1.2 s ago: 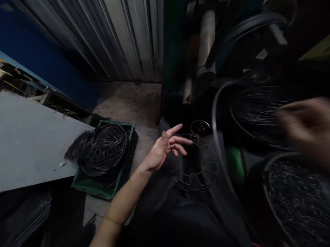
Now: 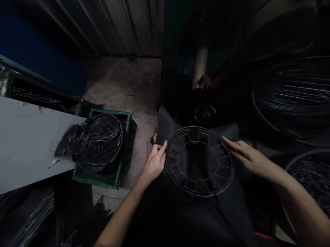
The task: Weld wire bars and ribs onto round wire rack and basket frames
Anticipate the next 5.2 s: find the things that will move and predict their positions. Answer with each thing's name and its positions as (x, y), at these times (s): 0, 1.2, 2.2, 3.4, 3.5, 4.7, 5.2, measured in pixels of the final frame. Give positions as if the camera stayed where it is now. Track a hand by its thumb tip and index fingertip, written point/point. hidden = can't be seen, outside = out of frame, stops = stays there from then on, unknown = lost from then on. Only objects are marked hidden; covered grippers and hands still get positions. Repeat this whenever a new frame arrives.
round wire basket frame: (200, 161) (199, 160) (204, 164) (205, 159) (204, 160) (206, 149) (204, 148)
large wire ring: (200, 161) (198, 160) (201, 162) (203, 159) (202, 159) (202, 147) (202, 146)
left hand: (164, 153)/(167, 141) (164, 153)/(166, 141) (181, 133)/(183, 131) (182, 132)/(182, 129) (182, 132)/(181, 129) (174, 130)/(174, 129) (170, 132)/(171, 129)
right hand: (229, 150)/(220, 137) (228, 154)/(224, 141) (236, 151)/(229, 143) (236, 150)/(227, 142) (236, 150)/(227, 142) (238, 164)/(230, 153) (234, 172)/(227, 159)

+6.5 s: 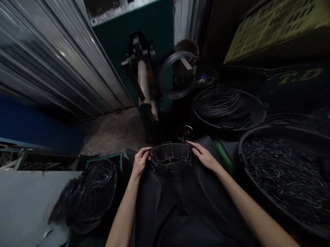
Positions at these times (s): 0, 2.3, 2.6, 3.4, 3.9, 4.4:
round wire basket frame: (170, 156) (172, 159) (173, 159) (172, 159) (162, 141) (162, 143)
small bent wire piece: hidden hidden (197, 159) (202, 163) (166, 137) (165, 137)
left hand: (150, 151)/(151, 148) (157, 148)/(158, 149) (157, 149)/(158, 149) (159, 148)/(161, 151) (153, 138)/(155, 140) (154, 136)/(156, 137)
right hand: (192, 148)/(188, 142) (245, 153)/(239, 146) (207, 165)/(198, 159) (204, 167)/(204, 166) (167, 139)/(169, 139) (164, 136)/(169, 137)

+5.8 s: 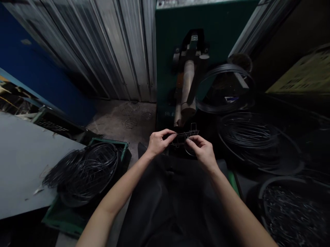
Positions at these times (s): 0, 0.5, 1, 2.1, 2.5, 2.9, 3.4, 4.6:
round wire basket frame: (181, 140) (181, 139) (181, 136) (183, 129) (182, 129) (182, 128) (183, 128) (182, 132)
small bent wire piece: (186, 138) (184, 137) (182, 136) (182, 133) stops
right hand: (186, 140)/(187, 141) (184, 140)/(185, 140) (183, 140)/(184, 140) (183, 137)/(183, 136) stops

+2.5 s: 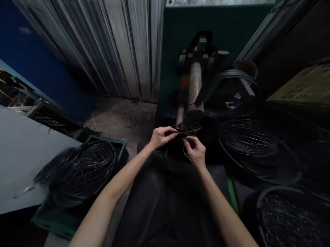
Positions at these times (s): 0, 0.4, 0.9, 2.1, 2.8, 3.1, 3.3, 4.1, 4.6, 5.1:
round wire basket frame: (185, 132) (184, 132) (185, 132) (184, 135) (184, 137) (184, 138) (184, 137) (183, 136) (183, 136) (181, 149)
left hand: (178, 134)/(178, 133) (177, 134)/(177, 132) (177, 134)/(177, 133) (177, 133)/(177, 132) (178, 133)/(178, 132) (177, 133)/(178, 131) (177, 133)/(178, 132) (177, 133)/(177, 131) (176, 133)/(176, 132) (175, 142)/(175, 141)
right hand: (184, 141)/(184, 139) (184, 140)/(184, 138) (184, 140)/(184, 139) (184, 139)/(184, 139) (184, 140)/(184, 139) (188, 146)/(190, 139) (188, 145)/(189, 139) (182, 142)/(181, 142) (181, 142)/(181, 141) (237, 182)/(236, 178)

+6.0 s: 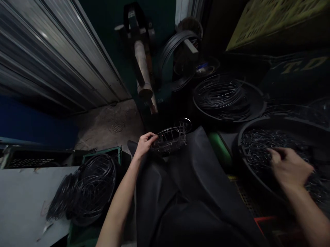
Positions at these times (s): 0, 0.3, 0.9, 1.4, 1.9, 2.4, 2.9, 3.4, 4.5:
round wire basket frame: (170, 140) (169, 141) (170, 141) (166, 127) (162, 124) (160, 121) (158, 118) stops
small bent wire piece: (268, 149) (202, 158) (203, 149) (173, 129) (162, 126) (159, 124) (157, 122) stops
left hand: (158, 136)/(157, 139) (158, 133)/(158, 135) (158, 132)/(159, 134) (160, 126)/(158, 126) (156, 126)/(153, 126) (153, 124)/(150, 123) (151, 121)/(149, 121) (150, 121)/(148, 120) (149, 119)/(147, 119)
right hand: (270, 143)/(270, 152) (206, 158)/(204, 159) (208, 151)/(205, 150) (176, 130)/(176, 130) (163, 127)/(164, 130) (160, 125)/(160, 126) (158, 123)/(158, 123) stops

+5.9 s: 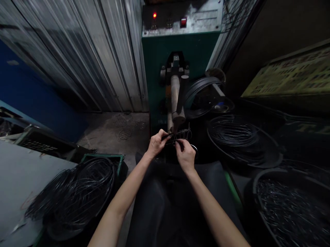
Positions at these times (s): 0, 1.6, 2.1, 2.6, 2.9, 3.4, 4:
round wire basket frame: (178, 138) (183, 158) (182, 154) (185, 155) (185, 155) (181, 149) (179, 146)
small bent wire piece: hidden hidden hidden (277, 193) (218, 184) (184, 150) (180, 146)
left hand: (170, 137)/(167, 136) (163, 152)/(163, 155) (162, 152)/(161, 155) (170, 149)/(168, 151) (174, 149)/(173, 151) (172, 145)/(171, 146) (171, 144)/(170, 144)
right hand: (177, 142)/(176, 142) (303, 224)/(297, 220) (292, 210)/(296, 224) (277, 199)/(270, 189) (220, 186)/(215, 183) (187, 151)/(183, 151) (181, 149)/(180, 150)

